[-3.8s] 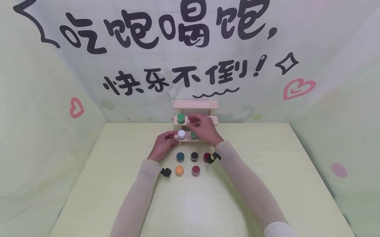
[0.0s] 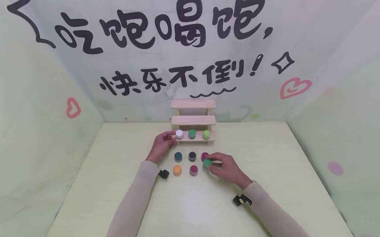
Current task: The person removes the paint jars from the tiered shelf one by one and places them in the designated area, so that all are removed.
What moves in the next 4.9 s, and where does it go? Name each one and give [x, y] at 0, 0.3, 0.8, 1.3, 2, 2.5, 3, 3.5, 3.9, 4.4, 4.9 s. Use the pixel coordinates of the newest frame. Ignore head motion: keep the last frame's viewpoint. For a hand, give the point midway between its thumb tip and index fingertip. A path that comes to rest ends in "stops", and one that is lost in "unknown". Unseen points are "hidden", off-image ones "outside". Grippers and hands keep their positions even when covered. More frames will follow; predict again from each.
lime green paint jar: [207, 134] [207, 134] [207, 134] [207, 134] [207, 134] [207, 134] [206, 134] [206, 134] [206, 134] [203, 139] [196, 147]
right hand: [208, 164] [206, 169] [207, 171] [207, 167] [210, 152] [211, 141] [210, 135] [206, 133] [207, 133] [204, 138] [197, 147]

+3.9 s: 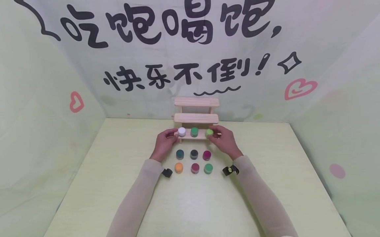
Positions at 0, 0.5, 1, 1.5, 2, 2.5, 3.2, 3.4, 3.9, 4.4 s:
lime green paint jar: [209, 133] [206, 137] [199, 146] [192, 156] [188, 165] [181, 176] [178, 181] stops
right hand: [210, 132] [207, 136] [200, 146] [192, 157] [188, 167] [181, 178] [178, 183] [177, 183] [181, 176] [183, 165]

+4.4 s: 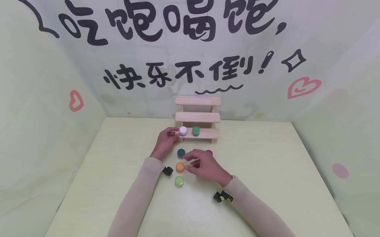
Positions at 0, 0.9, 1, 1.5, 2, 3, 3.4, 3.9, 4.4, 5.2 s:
green paint jar: [196, 131] [196, 131] [195, 131] [196, 130] [196, 130] [198, 136] [199, 142] [201, 150] [202, 160] [199, 173]
right hand: [185, 165] [196, 134] [196, 133] [196, 130] [194, 130] [197, 136] [199, 141] [201, 150] [202, 161] [198, 174]

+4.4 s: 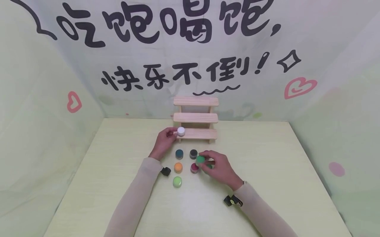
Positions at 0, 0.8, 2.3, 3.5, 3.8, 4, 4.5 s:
green paint jar: [200, 161] [198, 173] [197, 183] stops
right hand: [200, 161] [197, 175] [197, 185] [192, 149] [189, 139] [187, 133] [181, 131]

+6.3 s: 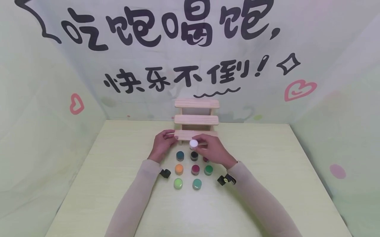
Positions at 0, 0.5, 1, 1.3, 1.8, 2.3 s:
white paint jar: [194, 144] [198, 154] [202, 164] [204, 170] [208, 178] [210, 183]
right hand: [192, 145] [198, 155] [202, 167] [203, 173] [207, 181] [210, 186]

